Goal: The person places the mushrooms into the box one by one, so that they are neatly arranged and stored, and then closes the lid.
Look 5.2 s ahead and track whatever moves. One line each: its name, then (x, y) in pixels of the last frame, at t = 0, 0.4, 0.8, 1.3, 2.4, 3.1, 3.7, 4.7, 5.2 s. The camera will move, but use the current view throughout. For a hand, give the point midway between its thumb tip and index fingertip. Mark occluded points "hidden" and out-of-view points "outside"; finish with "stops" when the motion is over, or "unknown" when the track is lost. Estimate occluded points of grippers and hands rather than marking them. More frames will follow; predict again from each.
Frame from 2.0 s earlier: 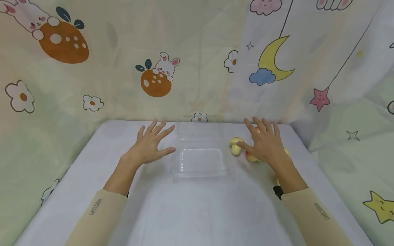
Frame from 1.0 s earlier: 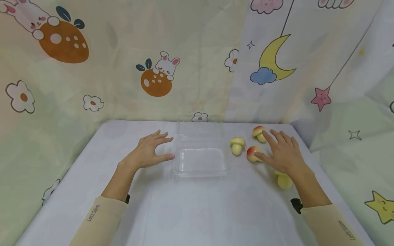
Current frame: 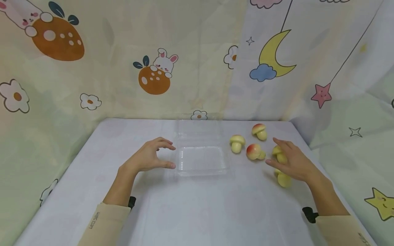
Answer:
yellow toy mushroom with red-tinged cap: (280, 154) (280, 154) (280, 154) (280, 154) (283, 152) (282, 143) (278, 138) (250, 130) (235, 130)
right hand: (273, 151) (279, 152) (284, 149) (287, 148) (286, 148) (286, 141) (282, 135) (254, 128) (238, 127)

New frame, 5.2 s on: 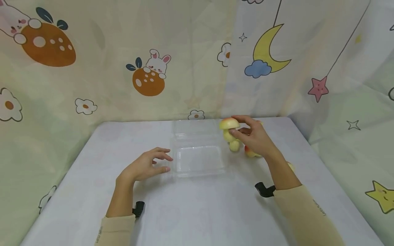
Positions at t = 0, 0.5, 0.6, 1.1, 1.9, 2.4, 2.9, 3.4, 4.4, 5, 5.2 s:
yellow toy mushroom with red-tinged cap: (229, 128) (217, 128) (216, 128) (207, 131) (202, 136) (194, 138) (191, 141) (188, 144) (183, 150) stops
right hand: (233, 125) (221, 125) (219, 125) (210, 128) (204, 133) (196, 137) (192, 139) (189, 142) (183, 148) stops

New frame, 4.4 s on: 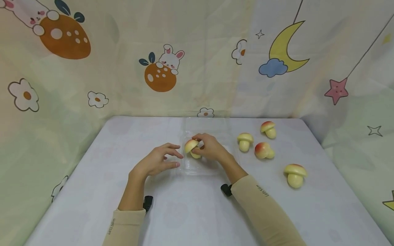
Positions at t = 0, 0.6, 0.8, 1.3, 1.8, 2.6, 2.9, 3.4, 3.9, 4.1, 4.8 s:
right hand: (193, 146) (193, 143) (192, 143) (194, 142) (199, 141) (206, 143) (210, 143) (219, 146) (229, 148) (232, 149) (247, 149)

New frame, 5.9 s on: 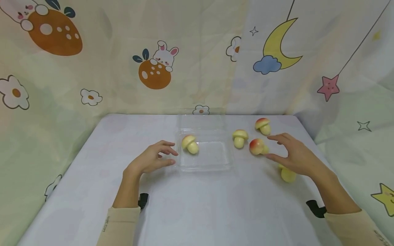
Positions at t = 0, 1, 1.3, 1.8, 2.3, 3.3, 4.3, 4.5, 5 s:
yellow toy mushroom with red-tinged cap: (288, 172) (288, 172) (288, 172) (288, 172) (288, 172) (289, 172) (291, 170) (291, 168) (291, 163)
right hand: (270, 149) (283, 154) (286, 156) (288, 162) (292, 165) (290, 166) (292, 166) (292, 164) (291, 159)

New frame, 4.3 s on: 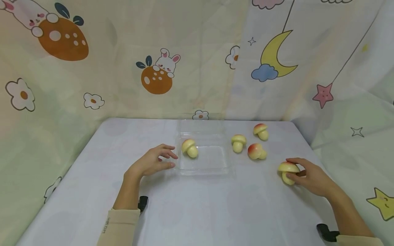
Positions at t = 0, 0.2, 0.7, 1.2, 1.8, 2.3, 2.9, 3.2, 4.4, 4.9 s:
yellow toy mushroom with red-tinged cap: (288, 172) (288, 170) (287, 165) (282, 156) (273, 150) (261, 148) (240, 144) (236, 143) (218, 141) (213, 140)
right hand: (289, 169) (289, 167) (288, 162) (283, 154) (274, 148) (264, 146) (244, 142) (239, 141) (220, 140) (215, 139)

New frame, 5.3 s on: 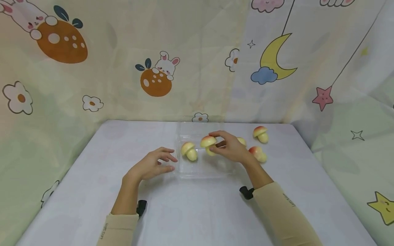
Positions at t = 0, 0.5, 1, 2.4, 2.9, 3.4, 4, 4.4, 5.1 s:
yellow toy mushroom with red-tinged cap: (209, 145) (205, 146) (204, 148) (201, 151) stops
right hand: (211, 143) (207, 144) (206, 146) (204, 148) (204, 148) (206, 146) (209, 146) (213, 146) (218, 146)

